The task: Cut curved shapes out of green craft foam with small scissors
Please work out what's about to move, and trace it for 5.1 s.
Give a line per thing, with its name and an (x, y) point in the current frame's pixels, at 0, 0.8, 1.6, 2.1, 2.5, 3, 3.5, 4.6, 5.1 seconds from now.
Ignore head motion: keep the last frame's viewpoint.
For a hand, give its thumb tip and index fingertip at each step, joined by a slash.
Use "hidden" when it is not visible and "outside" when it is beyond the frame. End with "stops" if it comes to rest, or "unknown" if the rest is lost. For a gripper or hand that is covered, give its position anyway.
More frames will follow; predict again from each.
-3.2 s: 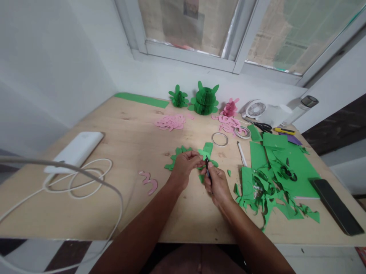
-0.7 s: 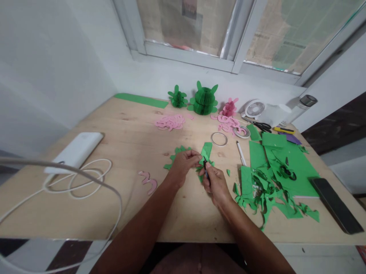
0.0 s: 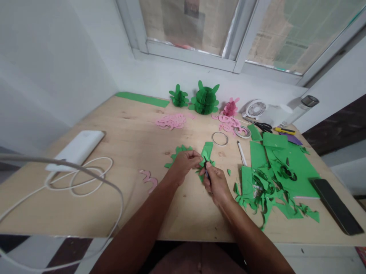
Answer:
small black thread snips: (206, 170) (206, 170) (207, 170) (221, 161) (219, 163) (238, 159) hidden (255, 162) (268, 181)
left hand: (203, 159)/(201, 162) (203, 161)/(202, 164) (206, 161)/(202, 164) (204, 158)/(200, 160) (202, 154)/(198, 155) (219, 164)/(218, 164) (231, 171)/(235, 171) (199, 182)/(201, 181) (197, 181)/(198, 179)
right hand: (207, 162)/(202, 174) (207, 162)/(202, 174) (208, 162)/(203, 174) (212, 162)/(212, 165) (210, 165)/(213, 168) (229, 156)/(228, 161) unknown

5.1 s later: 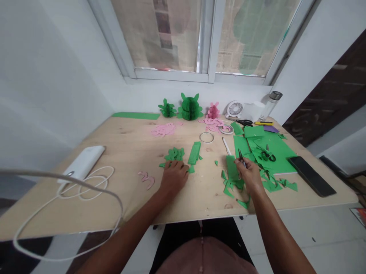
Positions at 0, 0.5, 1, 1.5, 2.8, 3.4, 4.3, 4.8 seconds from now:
small black thread snips: (242, 159) (245, 163) (248, 169) (252, 172) (246, 174) (244, 174) (251, 177) (247, 176)
left hand: (187, 172)/(189, 171) (210, 172)/(209, 161) (194, 192)/(191, 177) (214, 180)/(215, 168) (173, 164)/(178, 161) (197, 167)/(201, 165) (213, 163)/(217, 158) (224, 163)/(233, 159)
right hand: (235, 160)/(235, 163) (239, 164)/(240, 169) (241, 169)/(241, 171) (245, 171)/(243, 174) (237, 174)/(237, 176) (236, 174)/(235, 176) (243, 176)/(240, 178) (240, 178)/(238, 180)

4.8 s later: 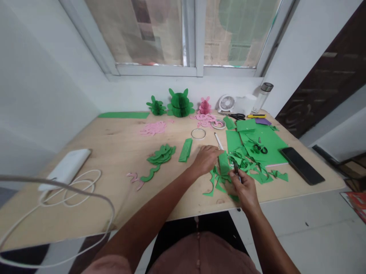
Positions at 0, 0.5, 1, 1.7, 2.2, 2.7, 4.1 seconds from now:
small black thread snips: (237, 170) (235, 174) (239, 170) (221, 166) (218, 155) (215, 145) (208, 148)
green foam rectangle: (224, 163) (222, 159) (210, 166) (178, 169) (171, 179) (195, 175) (194, 178)
left hand: (215, 158)/(224, 154) (211, 155)/(217, 153) (208, 174)/(213, 176) (182, 178)/(186, 174) (175, 188)/(180, 186) (188, 185)/(186, 194) (182, 162)/(182, 165)
right hand: (230, 173)/(228, 175) (228, 174)/(227, 179) (231, 169)/(228, 173) (211, 170)/(211, 176) unknown

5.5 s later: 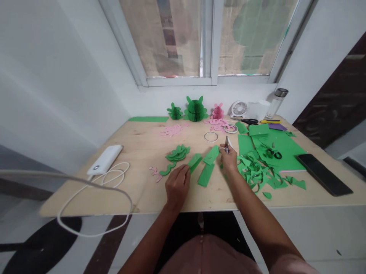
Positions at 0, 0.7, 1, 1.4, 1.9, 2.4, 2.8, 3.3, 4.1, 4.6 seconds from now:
small black thread snips: hidden (219, 148) (217, 148) (211, 154) (208, 157) (208, 156) (211, 152) (213, 149) (208, 156) (208, 157)
folded green foam strip: hidden (205, 162) (204, 160) (203, 162) (199, 159) (193, 156) (191, 155) (196, 148) (195, 144) (194, 145)
left hand: (188, 172)/(191, 168) (202, 158)/(204, 163) (202, 157)/(201, 163) (200, 160)/(200, 165) (196, 159)/(195, 163) (193, 157)/(191, 162) (192, 154)/(192, 159) (202, 150)/(200, 154) (203, 145)/(202, 148) (204, 147)/(202, 147)

